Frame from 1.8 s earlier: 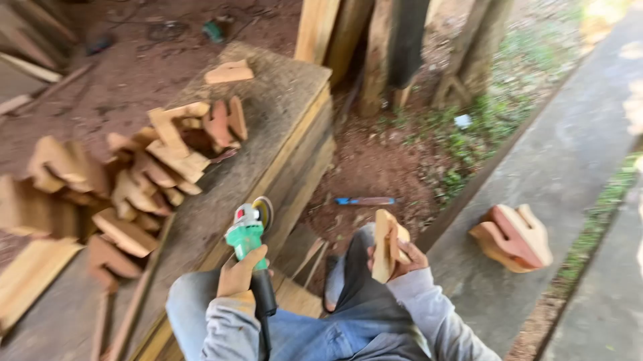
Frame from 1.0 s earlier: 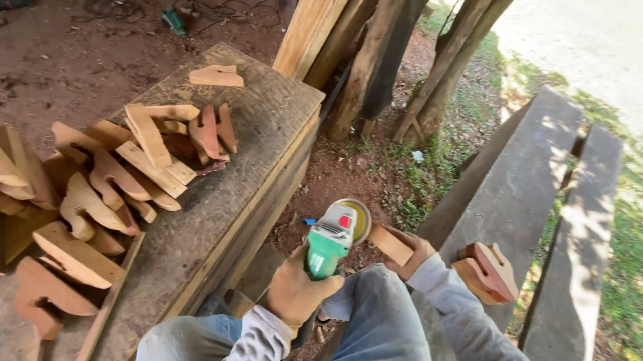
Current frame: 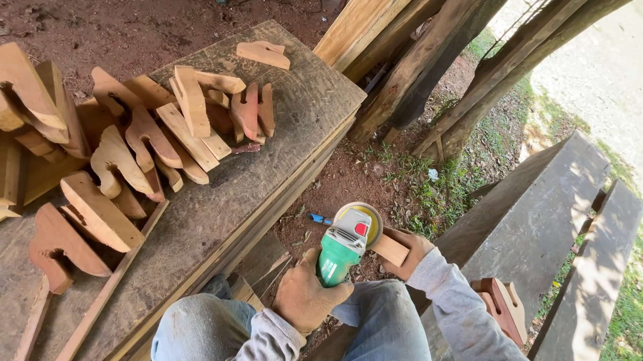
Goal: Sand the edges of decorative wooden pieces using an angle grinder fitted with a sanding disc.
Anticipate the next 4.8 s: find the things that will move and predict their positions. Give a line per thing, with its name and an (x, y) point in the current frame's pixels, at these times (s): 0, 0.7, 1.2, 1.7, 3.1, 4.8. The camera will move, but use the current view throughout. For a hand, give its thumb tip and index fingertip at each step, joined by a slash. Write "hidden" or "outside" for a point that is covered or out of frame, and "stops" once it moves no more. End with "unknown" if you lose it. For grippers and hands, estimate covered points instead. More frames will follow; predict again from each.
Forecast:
green angle grinder with sanding disc: (343, 248) (337, 249) (339, 255) (329, 251) (318, 248) (295, 245)
tan notched wooden piece: (389, 249) (389, 245) (389, 248) (397, 257) (392, 256) (460, 329)
left hand: (346, 289)/(328, 260) (341, 290)/(321, 259) (343, 294)/(325, 262) (337, 293)/(326, 264) (322, 285)/(302, 256) (303, 277)/(295, 269)
right hand: (385, 264)/(379, 233) (385, 264)/(379, 231) (382, 261)/(377, 231) (385, 272)/(383, 235) (394, 278)/(390, 244) (438, 346)/(470, 330)

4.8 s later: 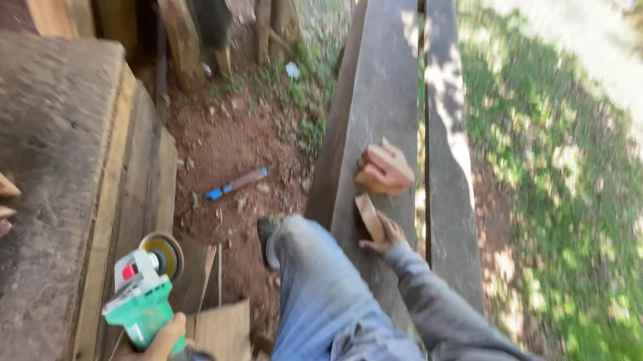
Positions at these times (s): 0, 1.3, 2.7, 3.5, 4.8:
green angle grinder with sanding disc: (141, 303) (127, 316) outside outside outside
tan notched wooden piece: (370, 218) (355, 222) hidden hidden hidden
left hand: (175, 325)/(165, 321) (161, 336)/(143, 314) outside outside outside
right hand: (361, 245)/(378, 212) (374, 225)/(367, 219) (242, 220)/(228, 197) outside (46, 300)/(65, 292)

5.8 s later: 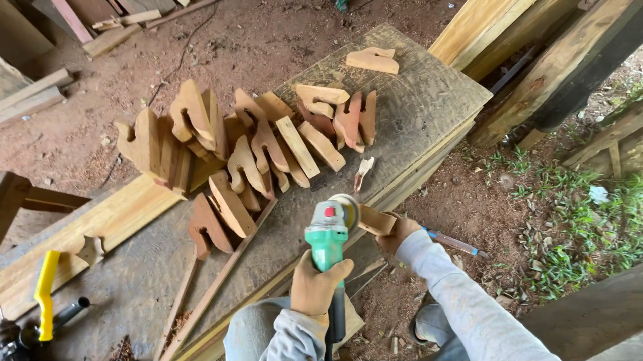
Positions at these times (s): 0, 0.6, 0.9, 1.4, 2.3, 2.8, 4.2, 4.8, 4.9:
green angle grinder with sanding disc: (328, 239) (350, 245) (348, 243) (341, 236) (341, 236) (344, 241) (335, 235) stops
left hand: (346, 263)/(335, 254) (369, 273)/(355, 258) (365, 273)/(353, 262) (357, 269)/(331, 249) (356, 271)/(335, 257) (367, 270)/(350, 259) (349, 267)/(331, 253) stops
right hand: (385, 240)/(379, 222) (382, 239)/(384, 217) (383, 239)/(382, 215) (384, 238)/(383, 215) (378, 244)/(397, 227) (373, 222)/(392, 214) (368, 236)/(384, 220) (381, 229)/(383, 206) (381, 228)/(383, 206)

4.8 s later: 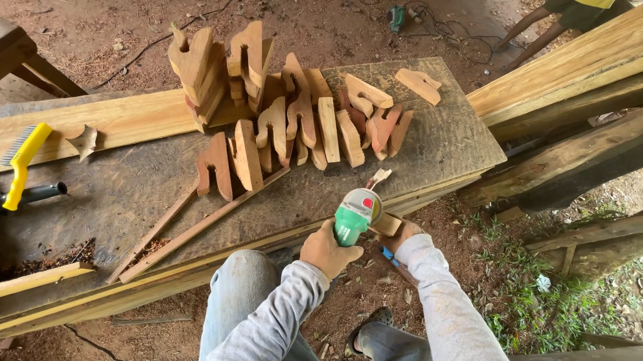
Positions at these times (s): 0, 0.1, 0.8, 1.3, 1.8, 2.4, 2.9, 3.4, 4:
green angle grinder with sanding disc: (352, 220) (356, 222) (343, 216) (346, 218) (344, 217) (344, 217) (366, 213) (364, 221) (364, 220)
pale notched wooden piece: (387, 225) (387, 225) (383, 224) (385, 225) (383, 223) (382, 228) (378, 236) (359, 233) (362, 239)
left hand: (360, 251)/(339, 233) (361, 253)/(341, 235) (352, 250)/(333, 233) (357, 248)/(337, 233) (355, 248)/(335, 232) (355, 248)/(333, 231) (372, 247)/(348, 225) stops
right hand: (377, 239)/(385, 220) (377, 238)/(385, 219) (378, 244)/(387, 226) (378, 240)/(386, 223) (380, 241)/(388, 224) (373, 244)/(384, 224) (362, 247)/(377, 232) (348, 244)/(358, 229) (358, 250)/(362, 233)

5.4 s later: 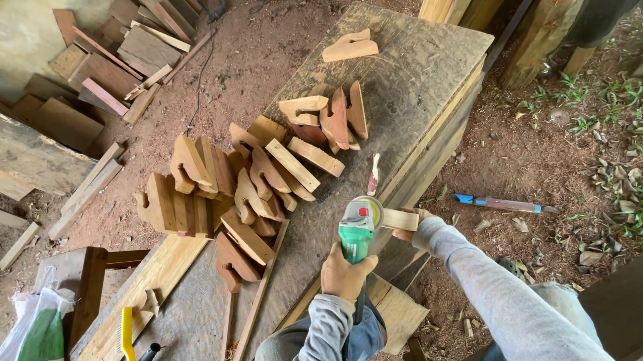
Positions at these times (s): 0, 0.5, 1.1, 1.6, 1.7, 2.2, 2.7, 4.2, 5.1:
green angle grinder with sanding disc: (356, 233) (344, 235) (339, 233) (353, 234) (349, 236) (338, 234) (346, 231) (340, 236) (331, 233)
pale notched wooden piece: (398, 220) (394, 221) (387, 219) (393, 220) (394, 222) (388, 221) (395, 220) (389, 228) (390, 234)
left hand: (372, 259)/(351, 250) (362, 258)/(346, 252) (355, 257)/(332, 251) (368, 262)/(346, 254) (366, 261)/(346, 252) (356, 258)/(332, 252) (363, 256)/(353, 249) (356, 259)/(330, 250) (348, 254)/(338, 254)
right hand: (399, 233)/(400, 212) (397, 235)/(398, 216) (402, 219)/(400, 212) (395, 240)/(397, 215) (396, 238)/(397, 214) (396, 228)/(396, 213) (397, 236)/(397, 216) (392, 246)/(392, 220) (387, 246)/(385, 228)

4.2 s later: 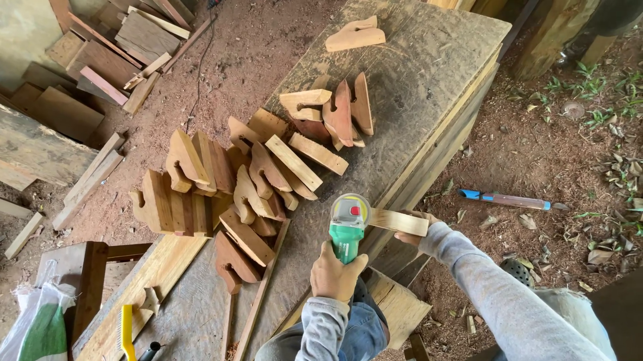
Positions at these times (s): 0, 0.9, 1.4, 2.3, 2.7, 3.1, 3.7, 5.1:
left hand: (363, 257)/(336, 247) (354, 252)/(344, 252) (360, 253)/(350, 248) (363, 250)/(349, 249) (369, 253)/(349, 250) (367, 261)/(342, 250) (356, 256)/(331, 248) (363, 258)/(340, 251)

